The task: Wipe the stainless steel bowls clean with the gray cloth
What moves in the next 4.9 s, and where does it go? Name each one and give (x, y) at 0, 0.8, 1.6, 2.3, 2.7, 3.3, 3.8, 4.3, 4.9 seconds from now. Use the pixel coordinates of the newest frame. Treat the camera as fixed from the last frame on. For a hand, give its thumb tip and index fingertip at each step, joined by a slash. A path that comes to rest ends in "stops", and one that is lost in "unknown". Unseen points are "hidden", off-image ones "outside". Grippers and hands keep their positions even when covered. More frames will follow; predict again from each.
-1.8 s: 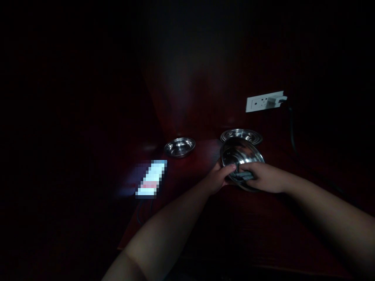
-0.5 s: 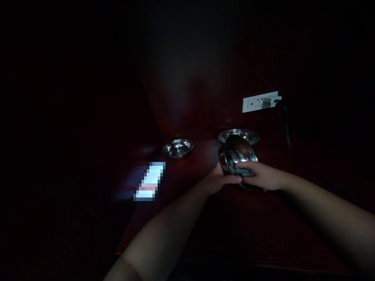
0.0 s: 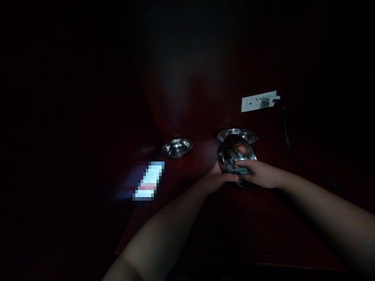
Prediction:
left hand: (239, 181)/(234, 157) (239, 180)/(235, 157) (239, 177)/(235, 158) (238, 174)/(234, 157) (238, 173)/(234, 157) (236, 170)/(229, 154) (235, 168)/(227, 154) (234, 168)/(228, 154) (237, 170)/(231, 155)

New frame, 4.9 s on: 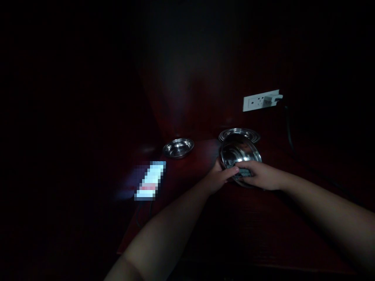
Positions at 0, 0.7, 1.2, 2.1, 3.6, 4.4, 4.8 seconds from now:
left hand: (239, 170)/(232, 156) (246, 178)/(234, 153) (245, 177)/(235, 153) (247, 179)/(236, 152) (248, 182)/(237, 154) (247, 181)/(238, 154) (247, 178)/(238, 153)
right hand: (240, 180)/(234, 179) (241, 180)/(238, 180) (244, 178)/(240, 178) (243, 179)/(238, 179) (242, 181)/(239, 181) (242, 180)/(239, 181) (245, 175)/(243, 176)

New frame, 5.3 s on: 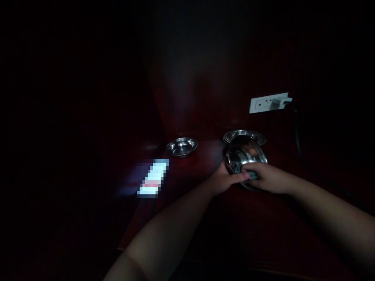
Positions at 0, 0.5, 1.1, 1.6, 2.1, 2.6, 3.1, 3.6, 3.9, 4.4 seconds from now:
gray cloth: (249, 173) (247, 172) (242, 157) (242, 159) (244, 170) (249, 177) (247, 171) stops
left hand: (251, 178)/(243, 155) (253, 182)/(241, 154) (251, 181)/(249, 160) (249, 177)/(243, 160) (247, 176)/(242, 160) (247, 175)/(241, 158) (250, 176)/(237, 155) stops
right hand: (250, 182)/(245, 181) (247, 181)/(243, 180) (248, 165)/(240, 159) (251, 164)/(246, 160) (249, 179)/(244, 175) (250, 183)/(242, 181) (244, 181)/(242, 179) (246, 179)/(244, 180) (249, 177)/(248, 178) (245, 180)/(241, 179)

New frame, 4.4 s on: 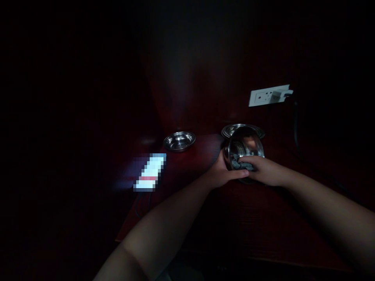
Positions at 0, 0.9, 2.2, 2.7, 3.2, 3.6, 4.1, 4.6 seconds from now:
large stainless steel bowl: (245, 155) (244, 154) (241, 156) (241, 157) (241, 157) (241, 158) (239, 157) (234, 150)
left hand: (249, 176)/(236, 148) (247, 169)/(237, 148) (241, 165)/(230, 147) (237, 162)/(230, 148) (235, 161)/(228, 148) (236, 161)/(228, 148) (234, 161)/(227, 147) (230, 156)/(221, 144)

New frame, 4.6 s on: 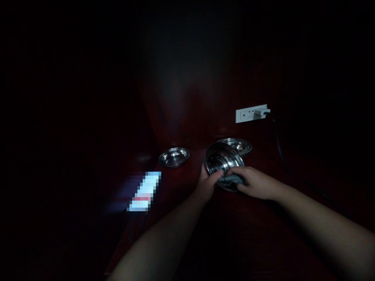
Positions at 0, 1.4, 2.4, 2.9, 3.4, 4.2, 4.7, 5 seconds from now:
large stainless steel bowl: (226, 165) (221, 165) (213, 162) (207, 161) (205, 160) (221, 160) stops
gray cloth: (232, 180) (231, 175) (225, 173) (221, 168) (220, 167) (232, 164) stops
left hand: (222, 172)/(214, 160) (214, 166)/(210, 160) (206, 162)/(206, 159) (202, 162)/(201, 158) (201, 161)/(199, 157) (218, 169)/(202, 153) (212, 166)/(203, 157) (213, 167)/(202, 156)
right hand: (240, 186)/(227, 181) (239, 178)/(227, 174) (235, 183)/(224, 170) (236, 190)/(230, 177) (245, 163)/(229, 164) (238, 163)/(237, 167) (233, 174)/(231, 162) (238, 175)/(231, 165)

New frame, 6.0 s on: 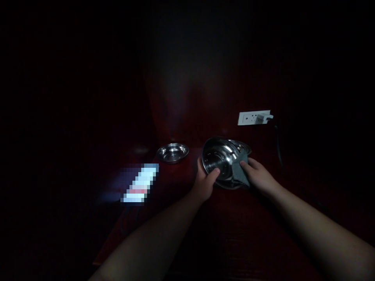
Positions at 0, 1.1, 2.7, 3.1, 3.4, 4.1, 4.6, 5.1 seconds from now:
large stainless steel bowl: (224, 163) (229, 166) (229, 169) (232, 178) (233, 178) (231, 172) (234, 178) (231, 169)
left hand: (219, 169)/(208, 153) (227, 175)/(210, 150) (220, 178)/(212, 156) (219, 180)/(217, 161) (220, 171)/(217, 158) (218, 176)/(215, 156) (218, 179)/(219, 163) (217, 169)/(212, 155)

